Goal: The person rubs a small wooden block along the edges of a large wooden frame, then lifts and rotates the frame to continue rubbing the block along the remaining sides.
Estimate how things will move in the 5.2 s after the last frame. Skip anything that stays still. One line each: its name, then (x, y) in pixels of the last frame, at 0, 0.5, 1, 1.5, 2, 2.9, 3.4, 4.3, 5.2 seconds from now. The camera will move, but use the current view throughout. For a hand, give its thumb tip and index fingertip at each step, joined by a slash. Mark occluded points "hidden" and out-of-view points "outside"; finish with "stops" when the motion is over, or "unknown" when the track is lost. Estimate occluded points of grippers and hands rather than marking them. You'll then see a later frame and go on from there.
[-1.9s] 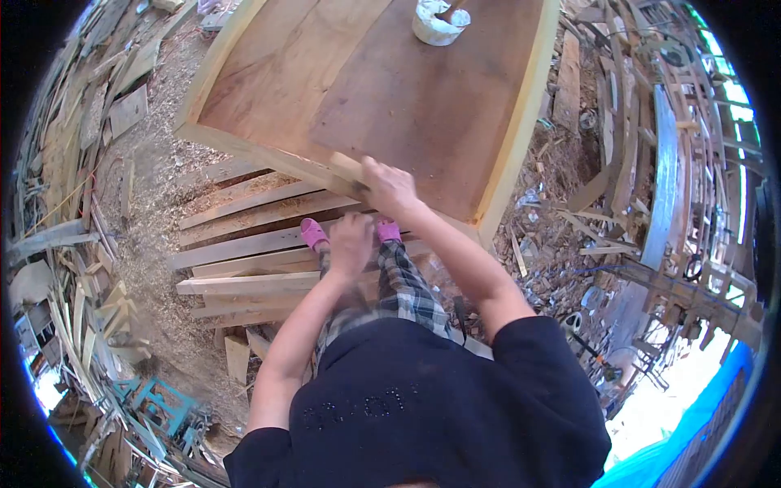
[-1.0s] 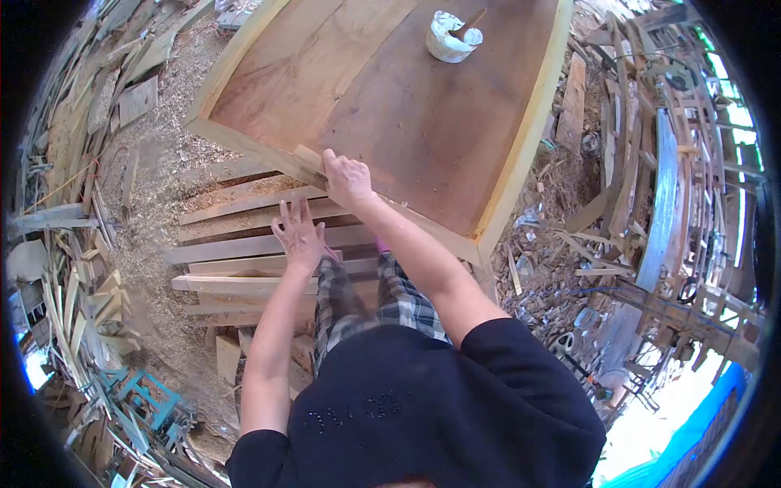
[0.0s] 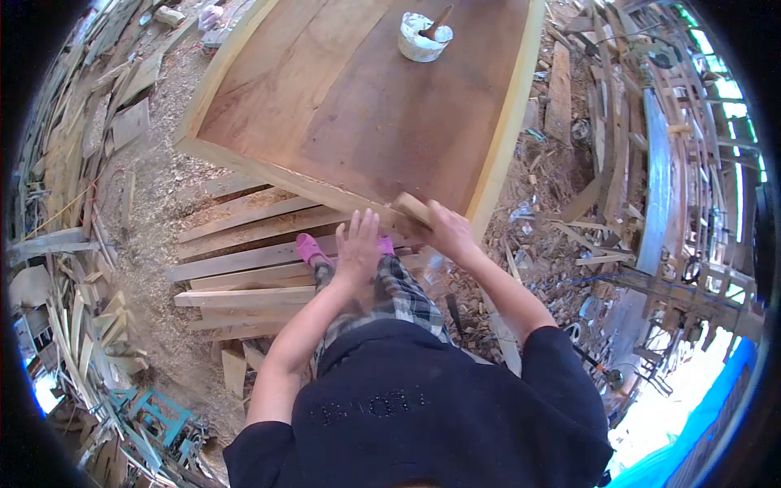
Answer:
small wooden sanding block: (415, 212) (469, 240) (366, 215) (438, 245) (381, 218) (343, 208) (320, 201) (469, 244) (392, 189)
left hand: (381, 250)/(375, 215) (404, 250)/(410, 220) (347, 244)/(334, 215) (347, 209)/(367, 215) (308, 205)/(337, 207) (296, 233)/(316, 230) (309, 222)/(324, 225) (379, 212)/(370, 213) (379, 162)/(379, 162)
right hand: (422, 228)/(432, 213) (474, 256)/(486, 244) (378, 227)/(382, 213) (446, 258)/(454, 244) (389, 231)/(398, 214) (350, 222)/(356, 205) (331, 211)/(330, 191) (473, 260)/(484, 246) (416, 183)/(422, 156)

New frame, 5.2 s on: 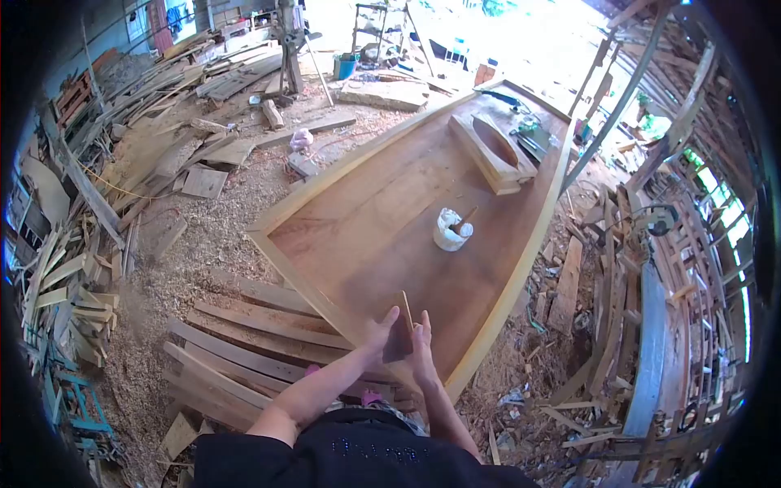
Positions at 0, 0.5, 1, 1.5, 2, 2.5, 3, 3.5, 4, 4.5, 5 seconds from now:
small wooden sanding block: (398, 329) (357, 315) (318, 309) (301, 313) (306, 313) (310, 312) (316, 324) (316, 327) (329, 327) (350, 332) (351, 331)
left hand: (395, 309)/(395, 312) (344, 294)/(347, 296) (304, 292)/(313, 294) (285, 298)/(295, 300) (295, 296)/(304, 299) (298, 297)/(305, 299) (309, 309)/(307, 310) (313, 312)/(311, 309) (323, 311)/(325, 309) (349, 317)/(346, 315) (349, 316)/(347, 315)
right hand: (415, 325)/(424, 313) (392, 299)/(388, 287) (357, 274)/(337, 271) (337, 284)/(310, 286) (342, 293)/(310, 296) (355, 295)/(318, 298) (347, 304)/(313, 311) (346, 306)/(307, 313) (362, 307)/(324, 317) (383, 314)/(347, 321) (388, 309)/(345, 318)

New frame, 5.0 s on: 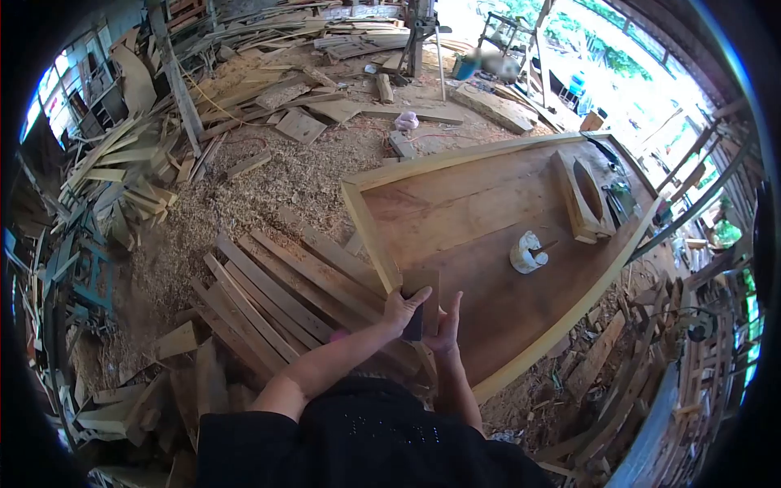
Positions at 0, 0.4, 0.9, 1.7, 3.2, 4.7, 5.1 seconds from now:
small wooden sanding block: (421, 304) (428, 298) (443, 319) (398, 299) (457, 340) (420, 302) (442, 365)
left hand: (428, 288)/(423, 288) (433, 281)/(429, 282) (453, 308)/(447, 300) (391, 281)/(395, 289) (449, 339)/(448, 334) (422, 296)/(424, 294) (443, 363)/(440, 363)
right hand: (462, 296)/(419, 290) (465, 309)/(426, 298) (484, 313)/(440, 302) (387, 306)/(400, 298) (463, 342)/(460, 337) (415, 303)/(426, 299) (436, 370)/(446, 364)

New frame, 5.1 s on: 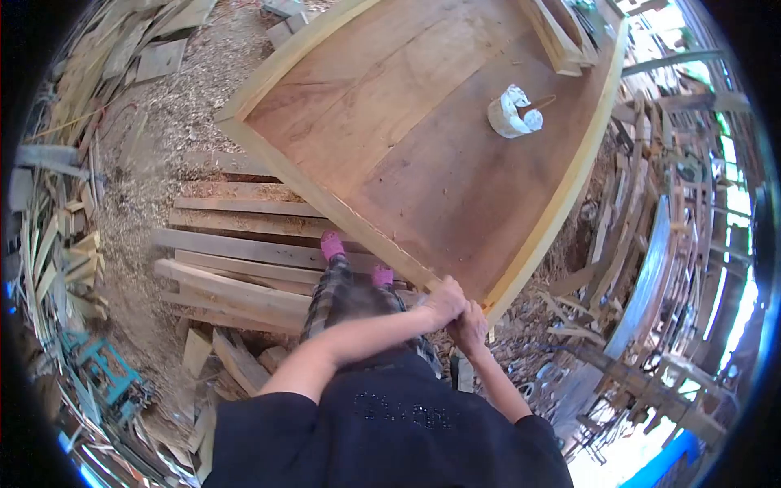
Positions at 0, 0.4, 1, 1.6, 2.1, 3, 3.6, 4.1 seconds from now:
small wooden sanding block: (453, 306) (351, 216) (461, 303) (430, 281) (400, 254) (460, 309) (380, 252) (400, 269)
left hand: (453, 303)/(450, 302) (352, 217)/(354, 215) (455, 298)/(456, 295) (423, 276)/(426, 274) (393, 247)/(394, 245) (454, 306)/(451, 302) (375, 248)/(375, 243) (399, 268)/(398, 267)
right hand: (449, 315)/(457, 305) (359, 229)/(360, 221) (457, 309)/(463, 297) (430, 287)/(432, 278) (394, 259)/(403, 248) (447, 317)/(454, 305) (376, 259)/(380, 244) (396, 280)/(402, 266)

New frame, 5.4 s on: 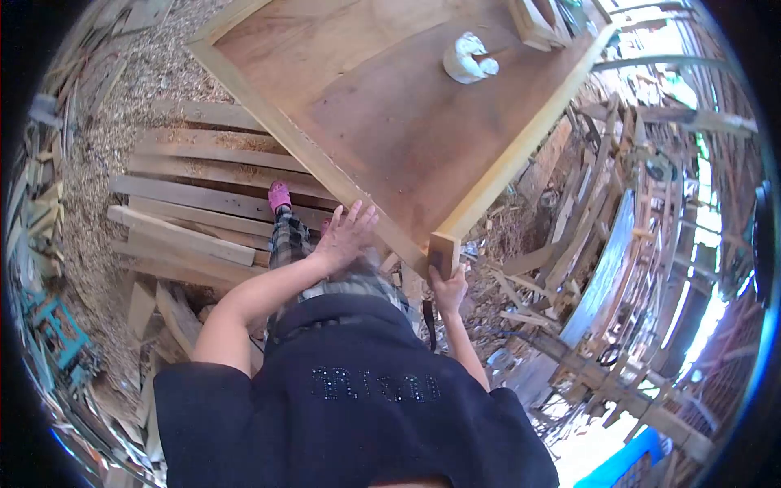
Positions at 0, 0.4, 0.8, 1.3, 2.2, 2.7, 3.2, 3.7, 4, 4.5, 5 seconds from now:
left hand: (362, 254)/(376, 217) (347, 237)/(362, 208) (309, 204)/(314, 161) (304, 155)/(275, 144) (251, 87)/(232, 95) (230, 74)/(201, 64) (224, 54)/(204, 40) (222, 51)/(201, 37) (222, 48)/(202, 36) (234, 52)/(218, 36) (360, 116)/(357, 114)

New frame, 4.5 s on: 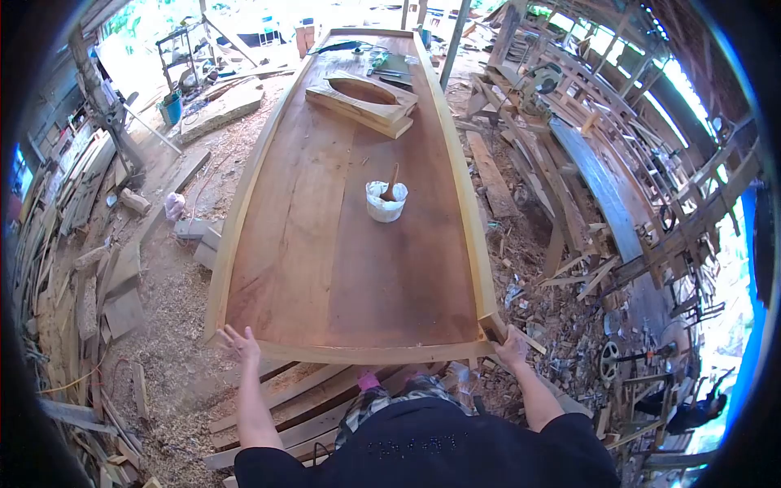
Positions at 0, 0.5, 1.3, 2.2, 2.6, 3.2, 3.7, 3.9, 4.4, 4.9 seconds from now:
small wooden sanding block: (494, 328) (493, 329) (491, 328) (496, 308) (497, 308) (499, 325) (522, 371) (514, 351) (500, 325) (494, 285)
left hand: (248, 330)/(225, 326) (370, 313)/(366, 312) (457, 299)/(455, 288) (474, 346)/(462, 345) (474, 344)/(462, 342) (473, 344)/(460, 342) (495, 342)/(482, 339) stops
right hand: (492, 343)/(507, 335) (494, 342)/(507, 331) (490, 342)/(503, 331) (492, 322)/(505, 316) (492, 325)/(506, 318) (496, 338)/(507, 328) (516, 383)/(531, 378) (508, 363)/(523, 356) (499, 336)/(510, 327) (492, 298)/(503, 288)

